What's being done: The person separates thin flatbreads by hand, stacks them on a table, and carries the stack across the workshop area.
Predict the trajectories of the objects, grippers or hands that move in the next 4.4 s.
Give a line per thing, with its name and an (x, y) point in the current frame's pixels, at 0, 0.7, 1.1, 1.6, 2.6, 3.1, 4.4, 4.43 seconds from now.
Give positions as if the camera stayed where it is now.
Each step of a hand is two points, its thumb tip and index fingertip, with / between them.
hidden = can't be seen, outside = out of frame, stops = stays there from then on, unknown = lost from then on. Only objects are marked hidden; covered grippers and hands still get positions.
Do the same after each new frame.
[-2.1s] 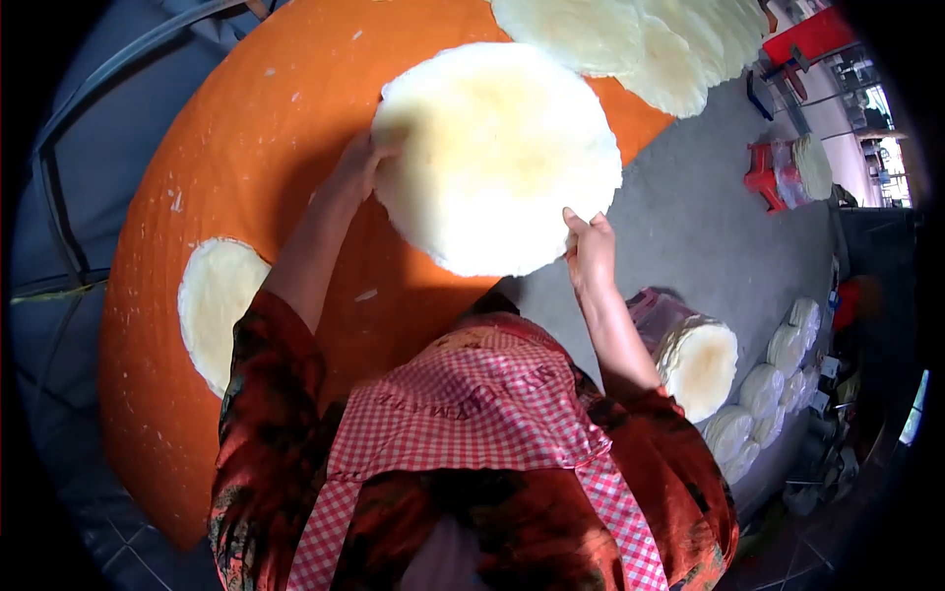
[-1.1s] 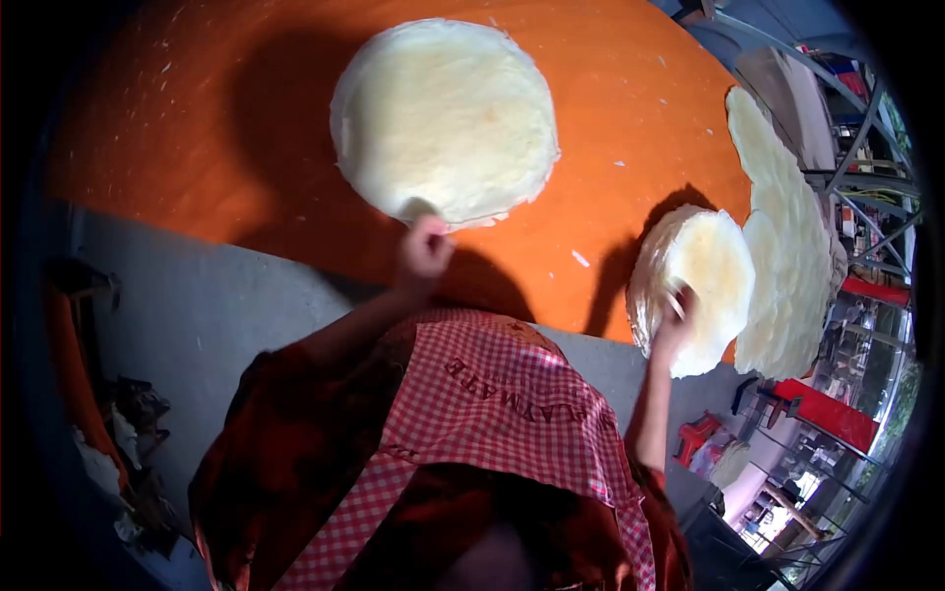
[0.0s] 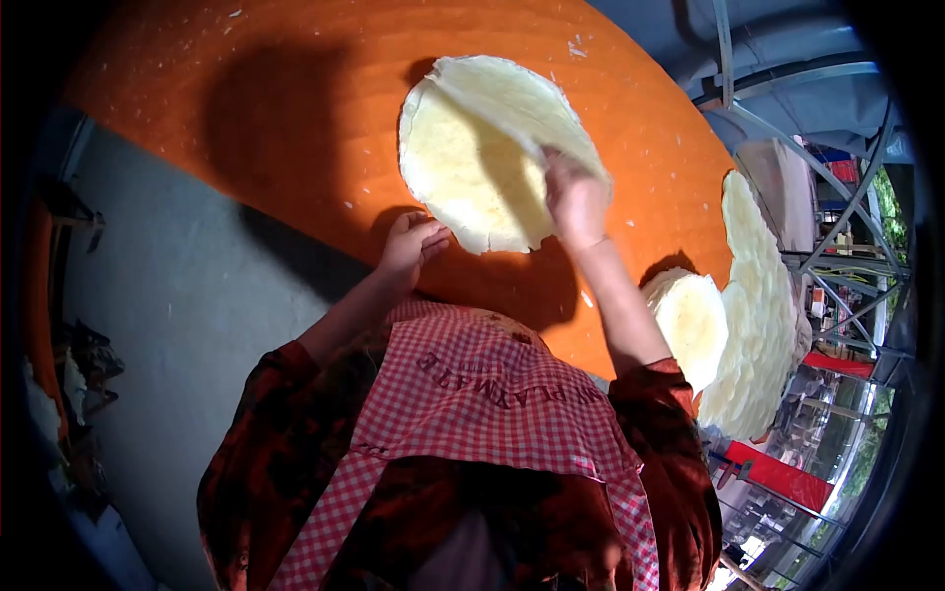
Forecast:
left hand: (432, 222)/(430, 216) (419, 196)/(410, 181) (411, 181)/(407, 171) (429, 181)/(430, 181) (439, 171)/(442, 170) (415, 175)/(408, 171) (426, 175)/(425, 170) (429, 173)/(428, 168)
right hand: (548, 174)/(540, 157) (579, 105)/(581, 113) (491, 194)/(490, 182) (509, 188)/(507, 183) (514, 164)/(519, 148) (490, 193)/(489, 173) (477, 201)/(485, 169) (474, 205)/(483, 170)

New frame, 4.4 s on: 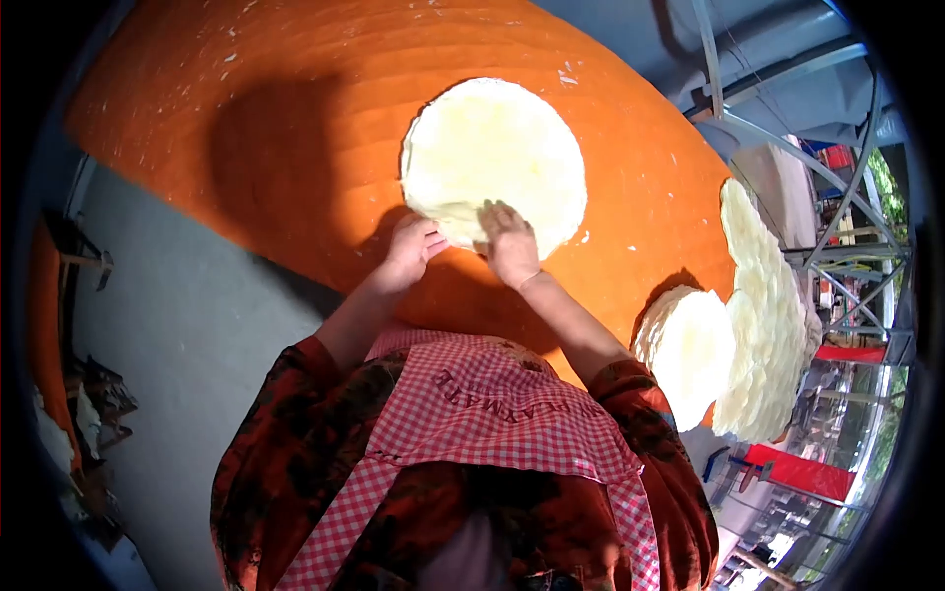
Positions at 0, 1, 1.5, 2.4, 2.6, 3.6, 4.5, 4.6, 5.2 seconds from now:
thinner stack of flatbreads: (493, 167) (495, 216) (498, 216) (658, 282) (716, 332) (671, 358) stops
left hand: (433, 220)/(433, 214) (418, 224)/(422, 219) (417, 200)/(417, 199) (610, 232)/(609, 236) (705, 277)/(699, 270) (706, 373)/(731, 356) (694, 352)/(699, 337) (697, 351)/(700, 335) (688, 362)/(705, 347)
right hand: (479, 249)/(485, 214) (571, 240)/(567, 241) (575, 249)/(565, 256) (707, 352)/(723, 343) (744, 404)/(755, 399) (723, 408)/(743, 406) (711, 330)/(729, 317) (709, 309)/(724, 299) (703, 391)/(720, 384)

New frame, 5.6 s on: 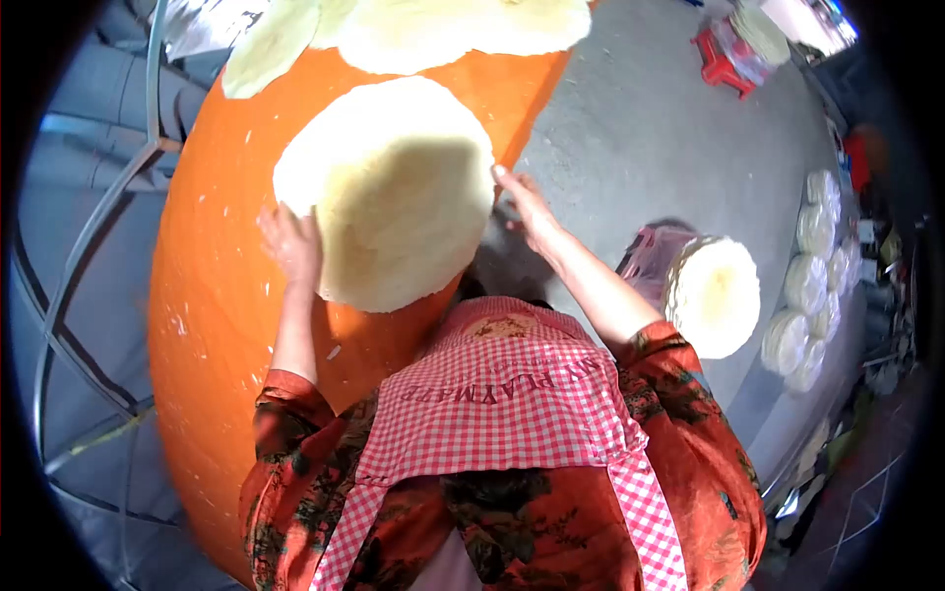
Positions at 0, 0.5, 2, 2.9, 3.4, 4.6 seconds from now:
thinner stack of flatbreads: (385, 194) (384, 190) (380, 197) (381, 196) (645, 204) (727, 302)
left hand: (315, 213)/(290, 202) (301, 208)/(311, 217) (291, 222)/(302, 217) (295, 220)/(309, 220) (583, 160)/(570, 143) (741, 255)/(732, 250)
right hand: (494, 170)/(501, 165) (461, 191)/(457, 195) (437, 136)/(441, 155) (456, 158)/(462, 146) (721, 254)/(721, 236) (734, 356)/(726, 361)

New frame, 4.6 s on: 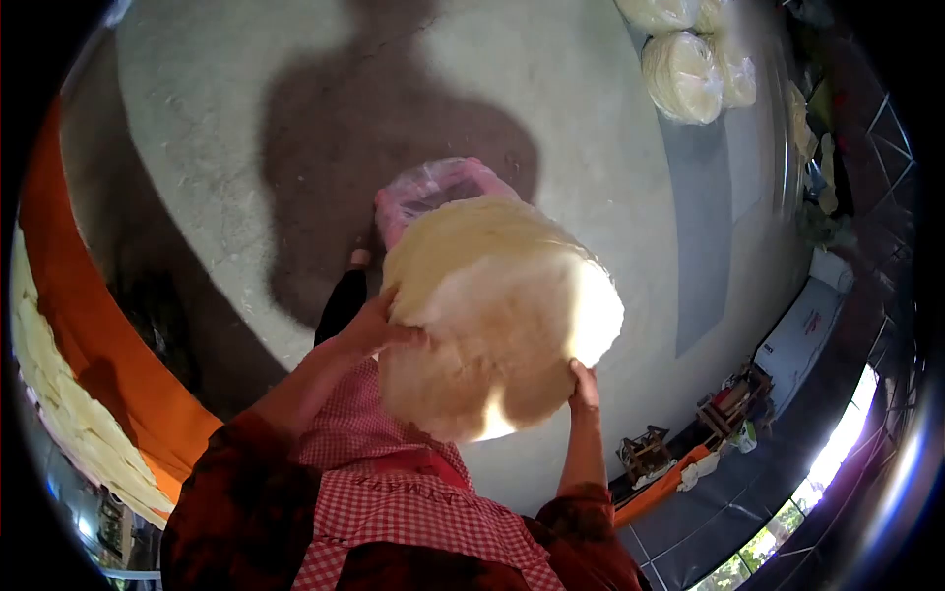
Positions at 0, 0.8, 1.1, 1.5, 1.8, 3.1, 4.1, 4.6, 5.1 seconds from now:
left hand: (424, 344)/(421, 291) (531, 313)/(568, 272) (527, 303)/(559, 261) (520, 299)/(558, 266) (473, 405)/(496, 364) (156, 265)/(151, 236) unknown
right hand: (574, 366)/(577, 347) (564, 280)/(596, 259) (534, 341)/(571, 313) (436, 407)/(454, 380) (546, 415)/(577, 399) (506, 234)/(526, 216) outside unknown

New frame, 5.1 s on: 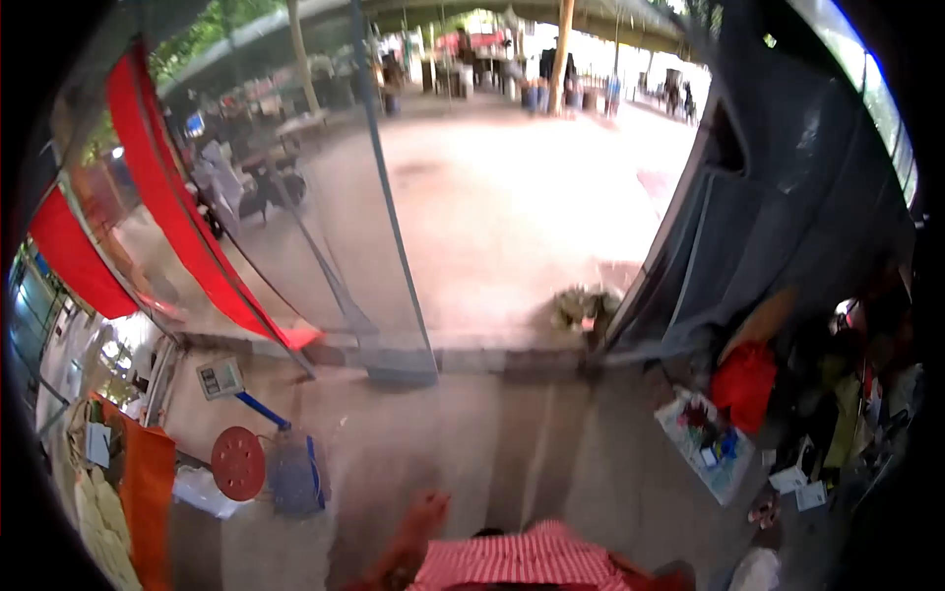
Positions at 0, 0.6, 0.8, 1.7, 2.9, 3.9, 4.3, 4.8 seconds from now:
left hand: (446, 495)/(446, 506) (512, 114)/(524, 113) (488, 97)/(499, 96) (390, 110)/(391, 113) (321, 102)/(321, 102) (264, 121)/(264, 121) (245, 133)/(245, 133) (233, 130)/(233, 130)
right hand: (602, 546)/(601, 549) (584, 331)/(584, 333) (545, 232)/(545, 235) (481, 187)/(485, 190) (362, 126)/(364, 126) (299, 127)/(300, 127) (267, 129)/(267, 130) (267, 136)/(268, 137)

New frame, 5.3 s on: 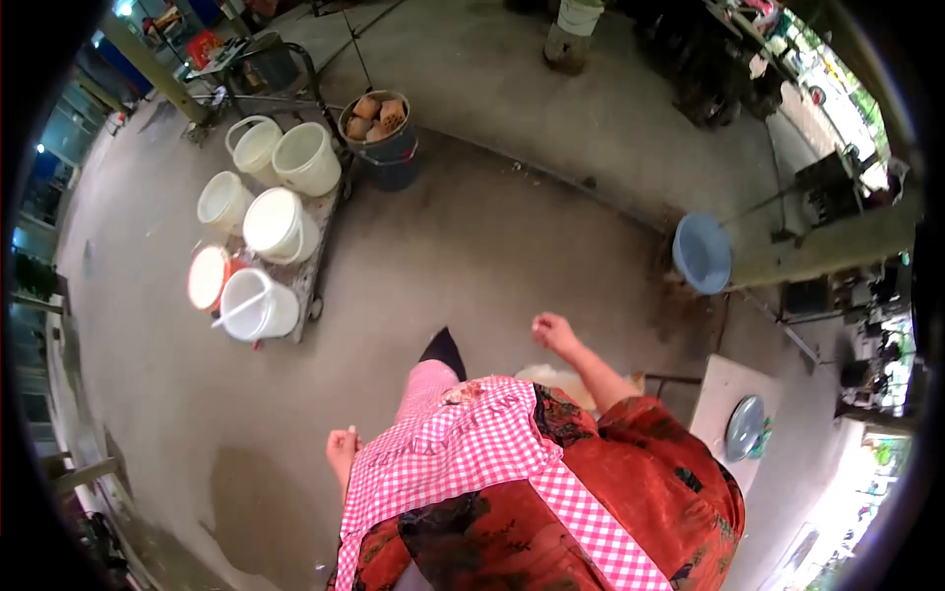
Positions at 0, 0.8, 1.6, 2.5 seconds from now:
left hand: (348, 429)/(346, 439) (425, 46)/(421, 48) outside outside
right hand: (531, 332)/(532, 334) (537, 75)/(538, 78) (517, 21)/(517, 23) outside

